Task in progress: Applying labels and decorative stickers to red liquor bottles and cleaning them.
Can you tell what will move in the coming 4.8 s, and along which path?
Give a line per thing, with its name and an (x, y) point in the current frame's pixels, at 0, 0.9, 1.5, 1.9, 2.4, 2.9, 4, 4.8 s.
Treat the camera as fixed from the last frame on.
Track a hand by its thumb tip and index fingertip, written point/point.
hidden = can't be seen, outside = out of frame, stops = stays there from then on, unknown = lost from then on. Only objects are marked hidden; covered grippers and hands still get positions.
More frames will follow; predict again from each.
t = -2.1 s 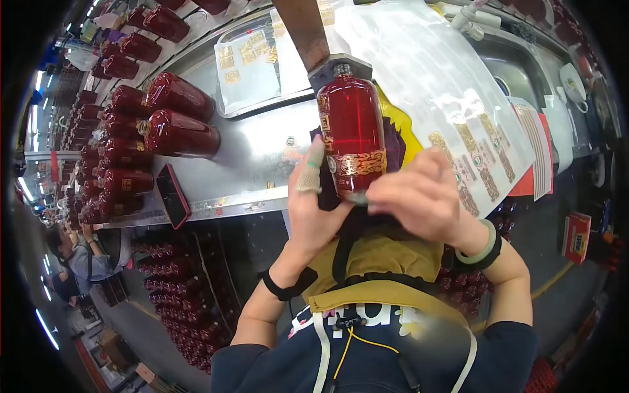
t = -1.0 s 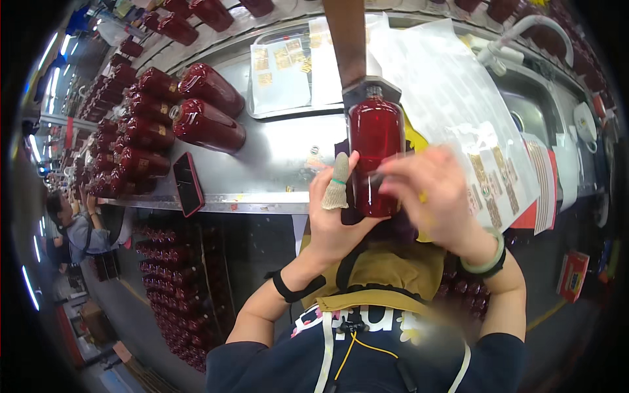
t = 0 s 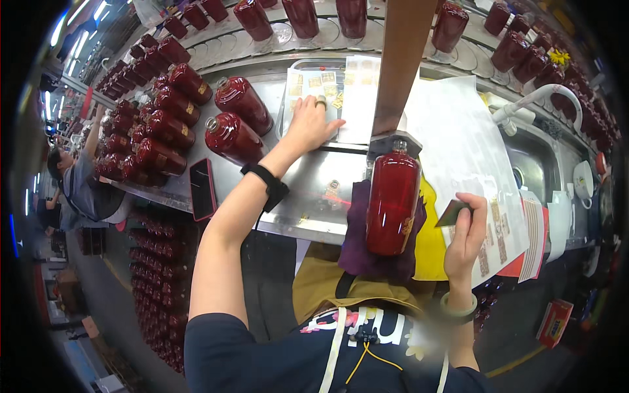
dark green scraper card: (451, 213) (415, 261) (430, 199) (433, 199) (433, 199) (434, 199) (432, 202) (408, 233)
left hand: (342, 122)/(320, 101) (387, 207)/(395, 183) (392, 195)/(379, 160) (389, 186)/(383, 161) (391, 186)/(386, 163) (388, 183)/(386, 164) (390, 179)/(384, 164) (394, 189)/(384, 163)
right hand: (467, 210)/(460, 198) (392, 254)/(400, 233) (402, 192)/(420, 162) (406, 190)/(420, 163) (406, 191)/(421, 162) (406, 192)/(422, 162) (403, 197)/(421, 166) (408, 222)/(411, 208)

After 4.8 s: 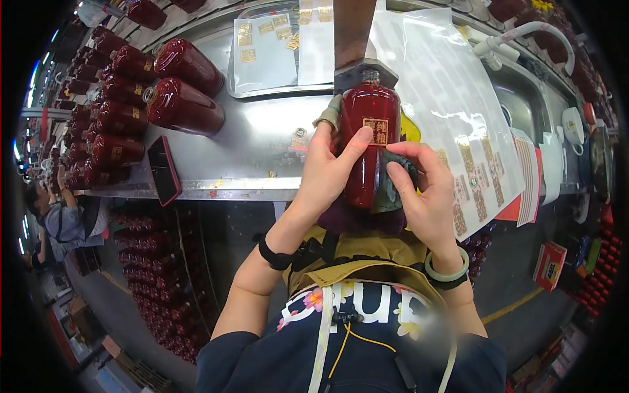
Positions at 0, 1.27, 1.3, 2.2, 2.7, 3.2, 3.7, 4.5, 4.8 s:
red liquor bottle: (370, 142) (370, 143) (370, 142) (369, 141) (369, 141) (374, 140) (171, 194) (105, 195) (119, 182)
dark green scraper card: (393, 180) (414, 147) (415, 147) (400, 130) (391, 120) (444, 63) (482, 105) (440, 123) (432, 129)
left hand: (369, 129)/(354, 101) (364, 118)/(344, 94) (364, 118)/(345, 94) (271, 122)/(307, 107) (275, 132)/(307, 107) (336, 120)/(351, 114) (205, 183)/(195, 107) (110, 176)/(93, 195) (121, 165)/(106, 183)
right hand: (392, 166)/(393, 150) (384, 145)/(399, 138) (384, 145)/(399, 139) (373, 183)/(356, 170) (403, 123)/(397, 115) (451, 71)/(451, 57) (484, 105)/(491, 91) (446, 120)/(448, 104) (436, 129)/(439, 111)

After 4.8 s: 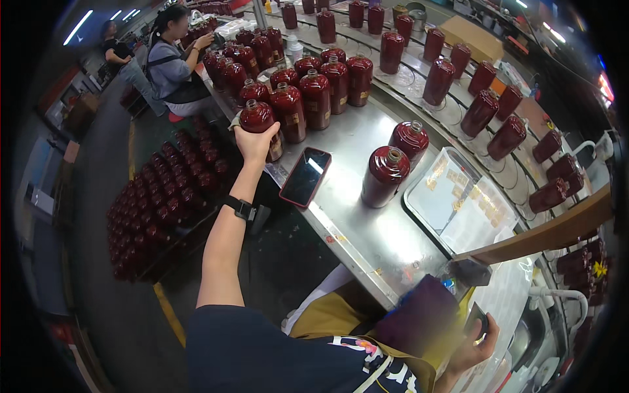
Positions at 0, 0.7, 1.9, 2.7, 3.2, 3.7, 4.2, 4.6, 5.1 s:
red liquor bottle: (384, 176) (381, 172) (453, 305) (451, 309) (448, 307) (447, 305) (455, 306) (449, 306) (449, 307)
dark green scraper card: (478, 322) (466, 330) hidden hidden hidden (460, 317) (475, 333) (479, 304) (479, 306)
gold logo and characters decal: hidden hidden hidden hidden (465, 224) (448, 241) (460, 310) (457, 303) (454, 304)
left hand: (278, 124)/(248, 113) (400, 195)/(373, 156) (446, 281)/(447, 285) (462, 227)/(466, 212) (445, 244)/(448, 238) (446, 238)/(463, 230) (441, 319)/(460, 311) (455, 315)/(458, 274) (453, 312)/(457, 274)
right hand: (479, 324)/(489, 316) (475, 337)/(479, 327) (433, 321)/(476, 306) (406, 341)/(474, 304) (407, 336)/(470, 305) (416, 331)/(466, 310) (464, 322)/(479, 307) (468, 289)/(475, 281) (467, 290)/(473, 284)

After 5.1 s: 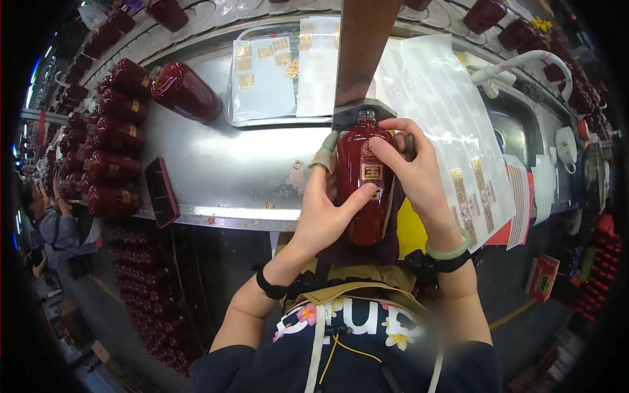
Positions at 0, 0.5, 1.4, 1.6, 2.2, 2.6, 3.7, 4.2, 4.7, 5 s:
dark green scraper card: (409, 147) (408, 149) hidden hidden (410, 176) (410, 177) (410, 164) (379, 146) (399, 119) (423, 146)
left hand: (373, 186)/(343, 138) (371, 187)/(342, 139) (362, 169)/(340, 133) unknown

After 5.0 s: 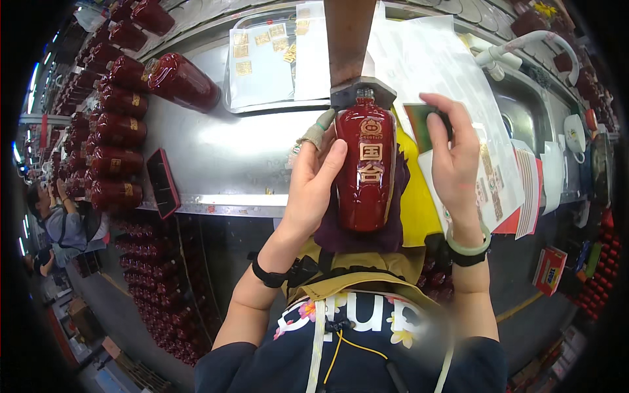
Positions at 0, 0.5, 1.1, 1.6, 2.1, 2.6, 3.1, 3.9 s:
dark green scraper card: (426, 126) (409, 162) (412, 163) (415, 135) (416, 103) (413, 148) (414, 160) (447, 123)
gold logo and characters decal: (371, 152) (371, 151) (373, 149) (374, 134) (369, 151) stops
left hand: (341, 142)/(336, 116) (359, 165)/(335, 122) (366, 169)/(341, 123) (287, 139)/(320, 121) (332, 139)/(339, 119) (365, 142)/(344, 108) (363, 162)/(340, 118) (370, 140)/(365, 102)
right hand: (429, 115)/(422, 97) (373, 165)/(391, 125) (379, 163)/(394, 123) (362, 190)/(350, 182) (422, 107)/(424, 91) (375, 144)/(388, 114) (377, 165)/(395, 115) (424, 119)/(427, 94)

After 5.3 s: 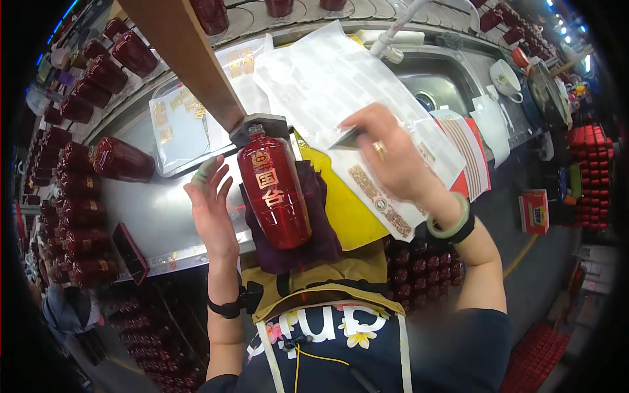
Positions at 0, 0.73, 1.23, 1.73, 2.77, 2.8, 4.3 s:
dark green scraper card: (348, 138) (412, 115) (433, 109) hidden hidden hidden (336, 142)
gold band label with green emblem: (425, 153) (425, 153) (425, 153) (425, 153) (410, 136) (410, 135) (301, 201)
left hand: (183, 185)/(212, 159) (183, 189)/(213, 163) (180, 203)/(208, 177) (193, 191)/(224, 166) (190, 193)/(220, 168) (189, 193)/(220, 168) (301, 177)/(299, 146)
right hand: (350, 144)/(345, 127) (418, 95)/(407, 82) (421, 96)/(411, 88) (400, 214)/(373, 192) (414, 152)/(410, 126) (417, 149)/(412, 124) (314, 165)/(297, 145)

